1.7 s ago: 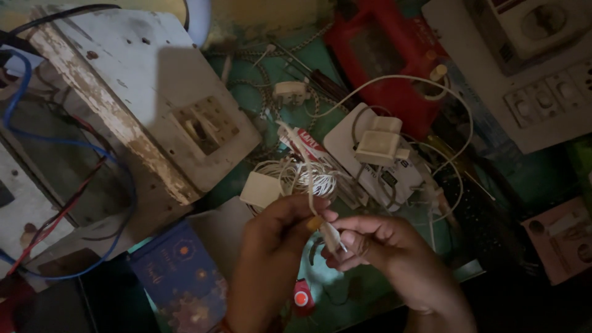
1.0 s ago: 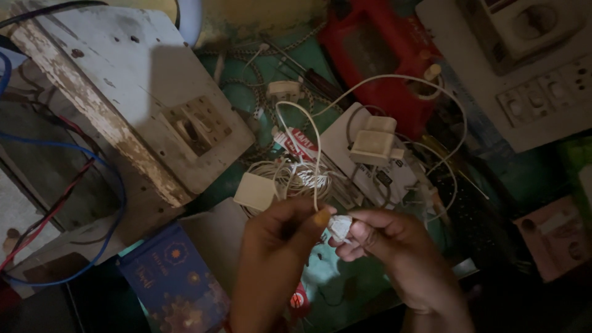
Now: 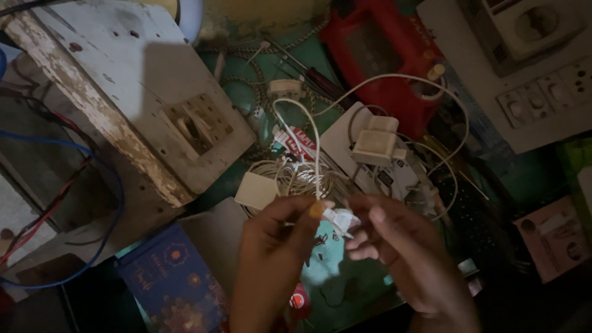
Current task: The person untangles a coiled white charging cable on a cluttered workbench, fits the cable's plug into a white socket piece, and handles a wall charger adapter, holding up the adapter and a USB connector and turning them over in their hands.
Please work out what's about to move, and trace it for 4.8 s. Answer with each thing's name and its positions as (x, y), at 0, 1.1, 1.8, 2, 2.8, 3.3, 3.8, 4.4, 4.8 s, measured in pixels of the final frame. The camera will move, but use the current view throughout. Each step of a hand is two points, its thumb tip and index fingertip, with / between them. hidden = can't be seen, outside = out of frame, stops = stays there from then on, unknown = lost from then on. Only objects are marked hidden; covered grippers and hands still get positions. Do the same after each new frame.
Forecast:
white two-pin plug with cord: (341, 220) (350, 224) (349, 223) (348, 222) (353, 220) (356, 226) (354, 226) (350, 211) (364, 210)
left hand: (318, 214)/(327, 206) (334, 214)/(337, 229) (332, 209)/(336, 219) (330, 209)/(335, 217) (337, 203)/(342, 215) (340, 204)/(345, 222) (339, 204)/(344, 220) (330, 198)/(336, 199) (336, 202)/(347, 202)
right hand: (376, 210)/(351, 207) (368, 251)/(376, 211) (395, 219)/(376, 215) (404, 220)/(377, 215) (408, 218)/(382, 215) (400, 224)/(383, 216) (396, 226)/(380, 218) (377, 252)/(377, 209) (385, 233)/(386, 208)

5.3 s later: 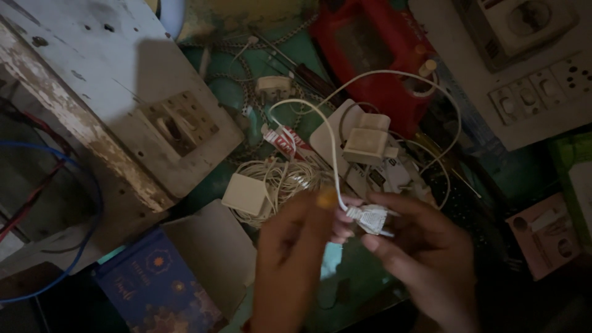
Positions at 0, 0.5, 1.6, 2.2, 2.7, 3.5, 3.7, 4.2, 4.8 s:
white two-pin plug with cord: (371, 218) (370, 225) (370, 233) (366, 231) (367, 222) (364, 212) (362, 212) (367, 209) (364, 207)
left hand: (326, 205)/(346, 208) (342, 213)/(355, 209) (343, 212)/(347, 213) (341, 216)/(347, 220) (341, 209)/(348, 212) (358, 222)/(346, 200) (357, 224)/(344, 198) (353, 216)/(349, 189) (355, 213)/(356, 191)
right hand: (371, 238)/(375, 197) (375, 241)/(371, 201) (380, 242)/(369, 220) (374, 243)/(366, 219) (382, 230)/(372, 202) (385, 221)/(370, 205) (382, 222)/(370, 205) (393, 212)/(382, 198) (365, 228)/(374, 198)

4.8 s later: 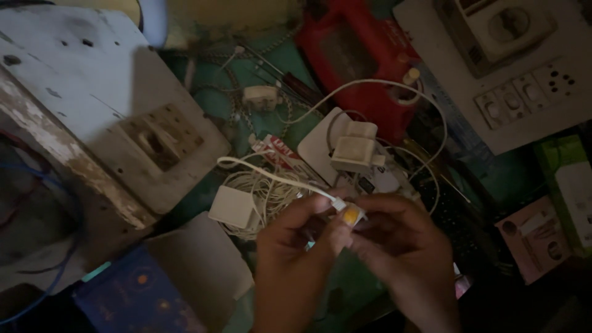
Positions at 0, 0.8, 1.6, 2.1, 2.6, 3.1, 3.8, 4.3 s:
white two-pin plug with cord: (351, 214) (367, 216) (358, 224) (357, 212) (361, 216) (350, 224) (355, 203) (345, 210)
left hand: (341, 221)/(342, 199) (335, 202)/(348, 201) (336, 210)/(350, 206) (334, 206)/(331, 200) (341, 203)/(351, 199) (327, 206)/(332, 199) (330, 196)/(347, 193) (334, 209)/(332, 188)
right hand: (352, 235)/(361, 205) (398, 206)/(364, 212) (382, 214)/(358, 212) (354, 228)/(362, 199) (387, 201)/(354, 207) (359, 223)/(347, 218) (378, 204)/(362, 188) (358, 230)/(362, 196)

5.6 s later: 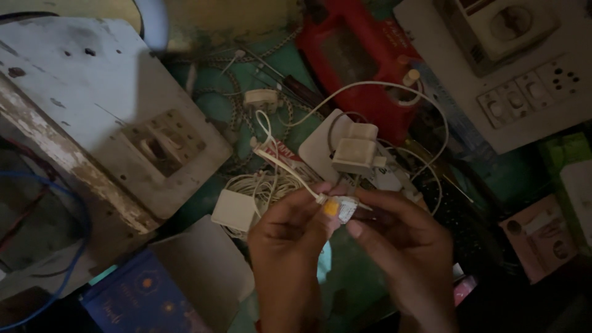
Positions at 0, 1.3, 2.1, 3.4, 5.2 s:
white two-pin plug with cord: (342, 208) (350, 216) (367, 217) (469, 191) (180, 121)
left hand: (331, 210)/(327, 187) (342, 213)/(341, 202) (367, 224)/(364, 205) (296, 198)/(320, 194) unknown
right hand: (356, 225)/(358, 191) (380, 218)/(360, 197) (383, 217)/(379, 192) (494, 206)/(475, 166) (191, 112)/(184, 100)

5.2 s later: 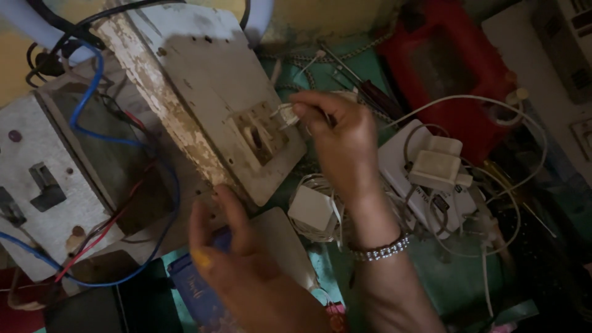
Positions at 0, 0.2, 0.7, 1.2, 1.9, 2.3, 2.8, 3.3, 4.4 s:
right hand: (300, 107)/(294, 96) (303, 107)/(296, 93) (295, 110)/(292, 100) (293, 115)/(289, 104) (296, 120)/(293, 97) (313, 117)/(298, 100) (307, 110)/(299, 98) (284, 118)/(284, 113) (282, 108)/(290, 108)

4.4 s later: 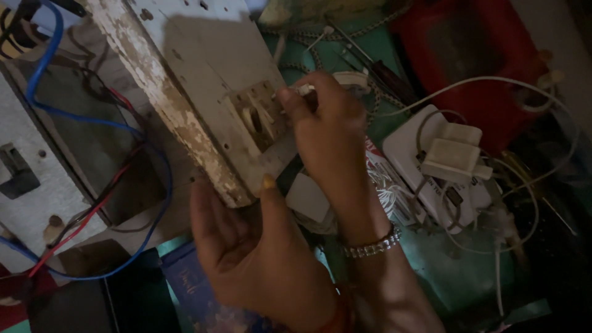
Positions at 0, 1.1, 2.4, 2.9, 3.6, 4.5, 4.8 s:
white two-pin plug with cord: (293, 95) (417, 153) (434, 231) (467, 220) (461, 233) (438, 242) (435, 242)
left hand: (263, 187)/(198, 183) (372, 216)/(329, 184) (429, 243)/(434, 224) (463, 236)/(456, 218) (466, 254)/(448, 223) (432, 241)/(441, 228) (431, 237)/(440, 228)
right hand: (283, 91)/(292, 91) (435, 148)/(424, 122) (455, 230)/(445, 221) (468, 232)/(471, 214) (469, 233)/(475, 233) (474, 236)/(453, 226) (467, 233)/(450, 226)

